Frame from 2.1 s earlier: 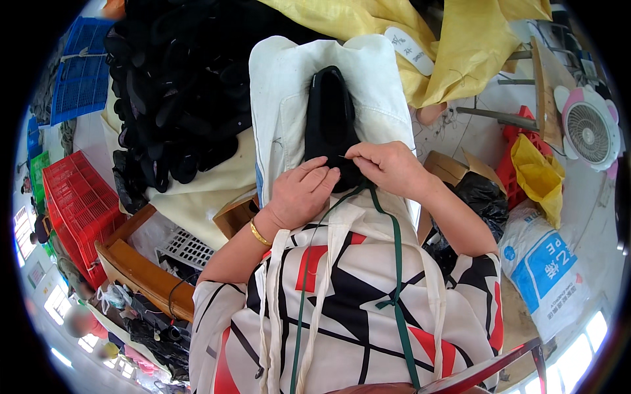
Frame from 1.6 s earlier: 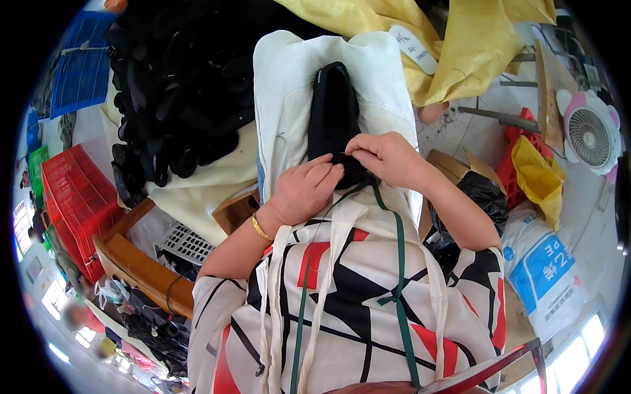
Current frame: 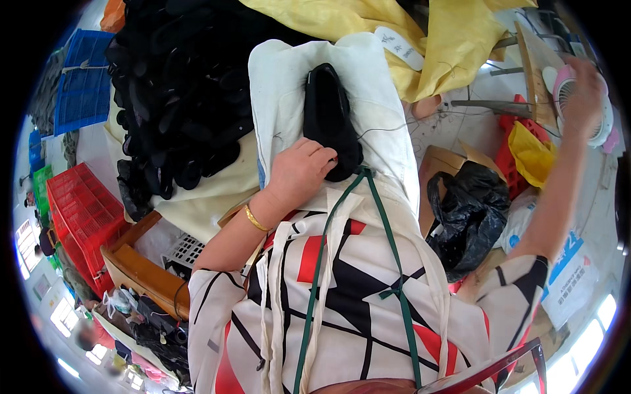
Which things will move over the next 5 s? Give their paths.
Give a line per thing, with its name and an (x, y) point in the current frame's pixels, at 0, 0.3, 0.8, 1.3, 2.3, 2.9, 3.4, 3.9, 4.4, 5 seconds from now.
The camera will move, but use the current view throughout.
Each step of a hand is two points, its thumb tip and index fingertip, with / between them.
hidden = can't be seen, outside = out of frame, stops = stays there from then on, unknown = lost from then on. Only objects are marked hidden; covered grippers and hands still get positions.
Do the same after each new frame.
needle with black thread: hidden (338, 144) (340, 159) (338, 158) (331, 152) (315, 104) (324, 111) (332, 118) (339, 125) (330, 79)

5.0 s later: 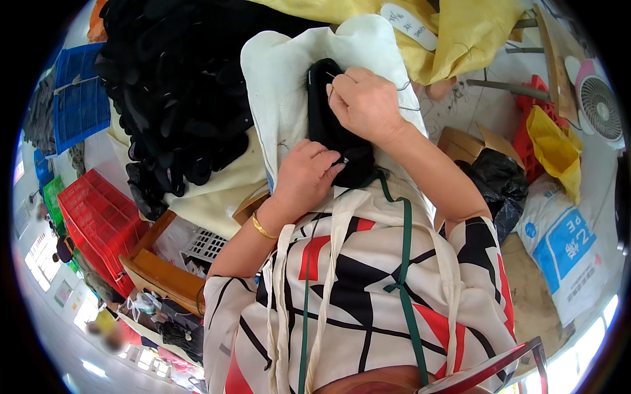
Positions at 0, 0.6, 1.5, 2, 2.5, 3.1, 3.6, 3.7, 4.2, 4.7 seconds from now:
black cloth shoe: (330, 125) (303, 101) (302, 126) (296, 135) (303, 131) (305, 133) (301, 125) (300, 125) (295, 130) (304, 129)
needle with black thread: (331, 76) (401, 79) (293, 79) (289, 92) hidden hidden (306, 70) (280, 87) (305, 125) (357, 101)
left hand: (338, 166)/(336, 157) (276, 156)/(266, 144) (271, 107)/(263, 129) (280, 126)/(270, 124) (281, 105)/(268, 111) (270, 96)/(265, 100) (267, 99)/(265, 107) (266, 98)/(265, 107) (261, 106)/(259, 114) (266, 109)/(266, 104)
right hand: (335, 86)/(347, 92) (407, 80)/(408, 76) (300, 82)/(299, 71) (299, 120)/(288, 107) (303, 123)/(316, 114) (317, 110)/(335, 101) (313, 45)/(305, 59) (316, 42)/(303, 66) (326, 90)/(337, 111) (367, 102)/(366, 98)

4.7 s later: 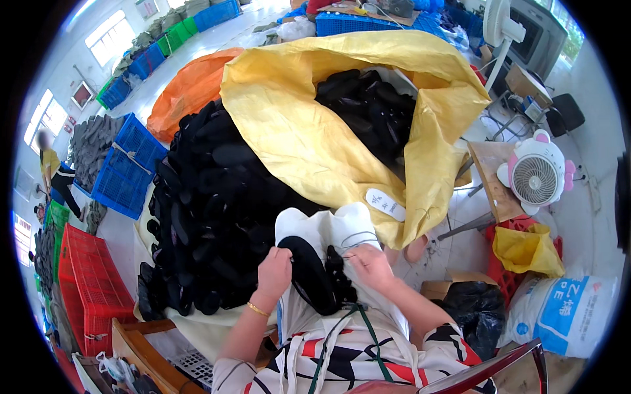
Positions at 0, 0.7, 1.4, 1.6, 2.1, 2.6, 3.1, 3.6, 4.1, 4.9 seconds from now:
needle with black thread: (344, 257) (326, 251) (297, 263) stops
right hand: (350, 257)/(350, 256) (329, 256)/(328, 258) (306, 270)/(305, 266) (306, 269)/(304, 265) (304, 271)/(307, 267) (305, 267)/(307, 264) (303, 268)/(304, 264) (305, 266)/(303, 261) stops

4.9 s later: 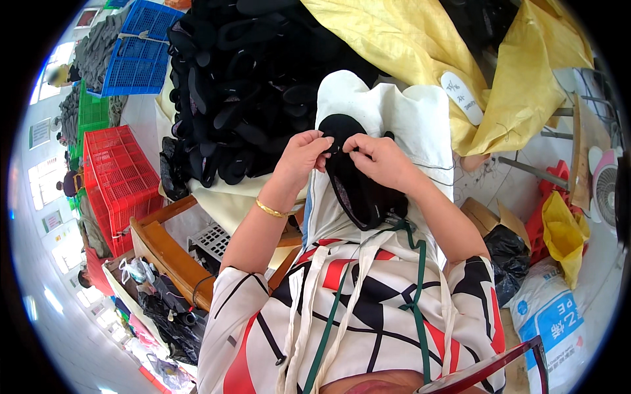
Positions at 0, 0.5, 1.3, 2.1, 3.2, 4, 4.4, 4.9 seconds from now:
black cloth shoe: (350, 177) (344, 176) (351, 179) (354, 169) (356, 178) (344, 209) (366, 211) (363, 208)
needle with black thread: (341, 150) (344, 148) (334, 138) (579, 215) (359, 107) (368, 199) (439, 182) (507, 215)
left hand: (331, 138)/(328, 144) (330, 139)/(329, 144) (337, 140)/(334, 145) (336, 148)/(331, 139) (336, 151)/(334, 129) (360, 167)/(367, 157) (375, 182)/(381, 170) (378, 191)/(370, 192)
right hand: (355, 155)/(350, 149) (348, 154)/(351, 146) (347, 141)/(350, 141) (590, 207)/(588, 200) (366, 92)/(356, 109) (377, 197)/(371, 209) (433, 189)/(438, 185) (510, 213)/(510, 211)

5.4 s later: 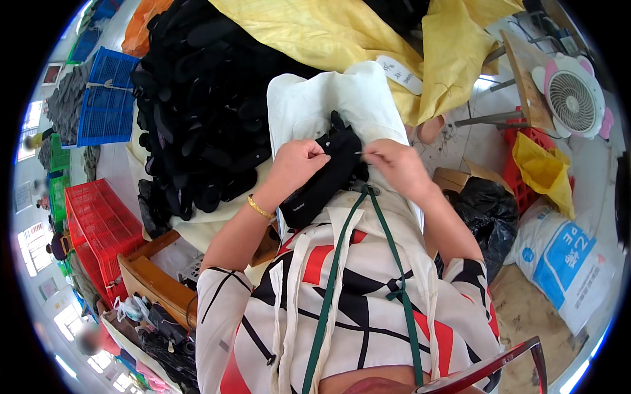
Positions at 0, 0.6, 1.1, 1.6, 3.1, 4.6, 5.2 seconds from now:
needle with black thread: (359, 154) (328, 149) (420, 126) hidden (442, 140) (320, 152) (534, 141)
left hand: (327, 159)/(320, 158) (323, 152)/(322, 153) (313, 151)/(315, 154) (327, 153)/(326, 161) (330, 140)/(329, 136) (326, 155)/(326, 158) (328, 153)/(326, 153)
right hand: (373, 158)/(372, 152) (335, 151)/(335, 146) (435, 118)/(436, 119) (540, 164)/(544, 167) (447, 148)/(445, 137) (331, 151)/(330, 149) (541, 141)/(539, 144)

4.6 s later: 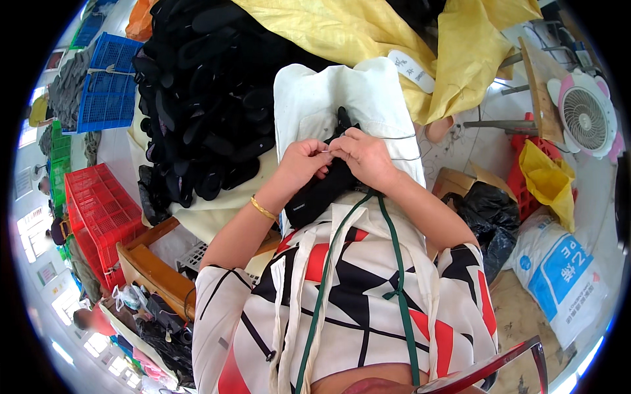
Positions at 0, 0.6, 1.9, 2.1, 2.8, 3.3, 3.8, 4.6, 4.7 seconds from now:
black cloth shoe: (326, 187) (331, 177) (339, 174) (332, 176) (336, 167) (335, 166) (329, 177) (329, 182) (329, 182)
needle with black thread: (326, 151) (542, 152) hidden hidden hidden hidden hidden hidden hidden
small metal thread snips: (365, 188) (365, 188) hidden hidden (361, 186) (379, 186) (361, 149) (350, 145) (351, 145)
left hand: (333, 154)/(332, 156) (335, 152)/(332, 151) (353, 142)/(350, 140) (346, 138)/(342, 137) (346, 135)/(341, 134) (342, 133)/(339, 132) (339, 137)/(337, 139) stops
right hand: (338, 150)/(337, 148) (550, 153)/(547, 156) unknown

